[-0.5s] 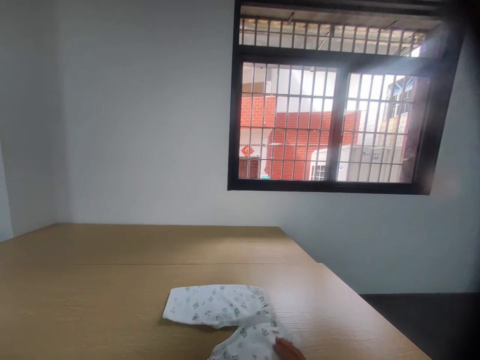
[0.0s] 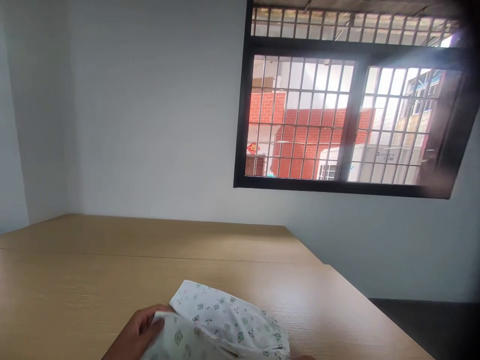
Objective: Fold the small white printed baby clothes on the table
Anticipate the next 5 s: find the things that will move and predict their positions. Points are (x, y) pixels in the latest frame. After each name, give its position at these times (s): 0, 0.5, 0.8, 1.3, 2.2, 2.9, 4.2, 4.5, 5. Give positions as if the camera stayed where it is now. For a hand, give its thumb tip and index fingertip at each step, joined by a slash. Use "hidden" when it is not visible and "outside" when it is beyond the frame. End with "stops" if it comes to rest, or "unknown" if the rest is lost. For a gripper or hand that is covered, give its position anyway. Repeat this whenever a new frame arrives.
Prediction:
white printed baby pants: (217, 328) (230, 311) (226, 297) (223, 283) (223, 283) (223, 283) (223, 283) (223, 283) (229, 283)
left hand: (168, 304)/(171, 303) (181, 282)/(184, 286) (178, 278)/(181, 280) (233, 303)/(235, 283) (219, 291)/(222, 275) (211, 292)/(212, 280) (201, 287)/(194, 272) (198, 286)/(192, 272) (216, 297)/(223, 290)

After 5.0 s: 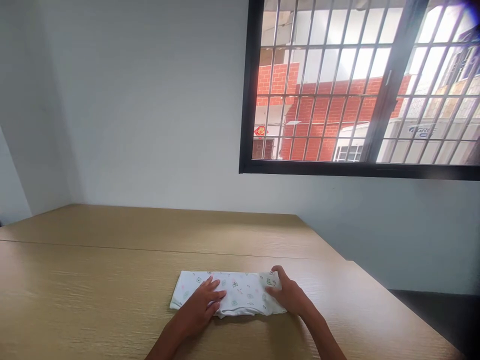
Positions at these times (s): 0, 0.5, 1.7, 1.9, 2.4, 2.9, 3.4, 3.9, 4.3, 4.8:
white printed baby pants: (233, 293) (250, 290) (226, 291) (223, 291) (217, 293) (224, 297) (227, 298) (227, 298) (227, 298) (221, 290)
left hand: (218, 302)/(227, 292) (218, 280)/(224, 278) (214, 288)/(214, 281) (212, 287)/(207, 281) (200, 284)/(197, 277) (206, 286)/(210, 281) (231, 305)/(233, 283) (210, 288)/(213, 275) (230, 306)/(232, 286) (205, 285)/(216, 280)
right hand: (273, 284)/(272, 274) (292, 256)/(299, 255) (235, 317)/(233, 296) (235, 315)/(232, 293) (235, 296)/(235, 300) (242, 290)/(237, 293) (226, 293)/(224, 278) (245, 291)/(249, 273) (234, 296)/(235, 278) (242, 312)/(243, 305)

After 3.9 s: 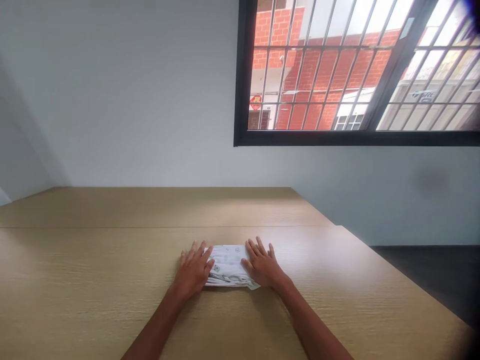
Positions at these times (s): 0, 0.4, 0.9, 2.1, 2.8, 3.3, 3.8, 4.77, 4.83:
white printed baby pants: (228, 266) (228, 266) (220, 259) (222, 260) (231, 266) (225, 275) stops
left hand: (210, 257)/(211, 246) (229, 271)/(230, 255) (204, 255)/(215, 250) (216, 254)/(216, 251) (224, 258)/(232, 247) (237, 278)/(238, 255) (212, 258)/(207, 243) (208, 254)/(210, 241) (213, 256)/(214, 240)
right hand: (242, 257)/(246, 242) (232, 263)/(233, 247) (240, 275)/(241, 270) (239, 250)/(239, 255) (243, 255)/(241, 251) (217, 267)/(215, 248) (237, 254)/(242, 238) (243, 246)/(240, 235) (243, 244)/(233, 238)

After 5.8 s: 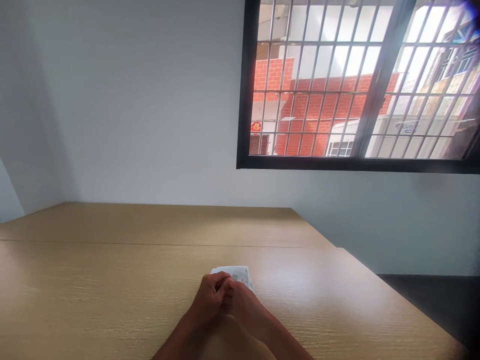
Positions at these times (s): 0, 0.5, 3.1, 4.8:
left hand: (233, 279)/(234, 289) (241, 309)/(249, 303) unknown
right hand: (228, 281)/(220, 288) (222, 314)/(230, 319) (232, 287)/(223, 314) unknown

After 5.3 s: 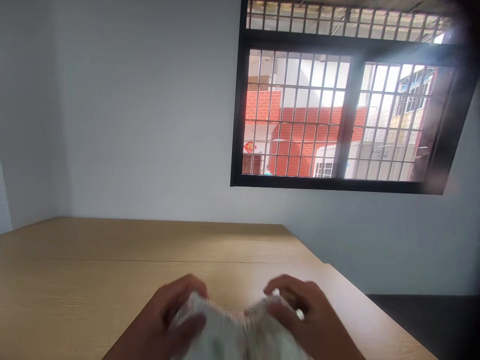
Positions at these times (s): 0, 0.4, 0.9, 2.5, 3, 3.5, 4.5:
white baby pants with green print: (239, 335) (222, 317) (225, 310) (226, 302) (220, 305) (220, 310) (224, 311)
right hand: (267, 294)/(267, 296) (243, 289)/(239, 282) (238, 293)/(237, 280) (245, 289)/(250, 285) (245, 290)/(251, 289) (235, 296)/(228, 281) (236, 293)/(235, 279)

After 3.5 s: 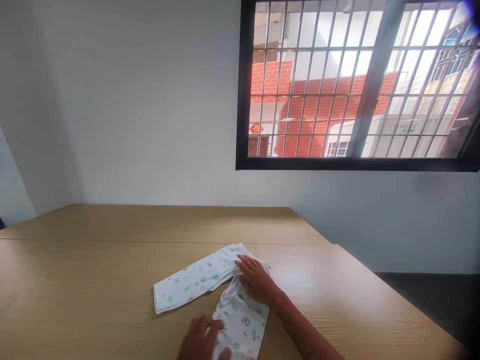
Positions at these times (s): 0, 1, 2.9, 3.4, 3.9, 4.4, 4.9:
white baby pants with green print: (229, 288) (233, 289) hidden (232, 308) (242, 285) (225, 280) (223, 278)
left hand: (220, 353)/(222, 328) (225, 276)/(224, 262) unknown

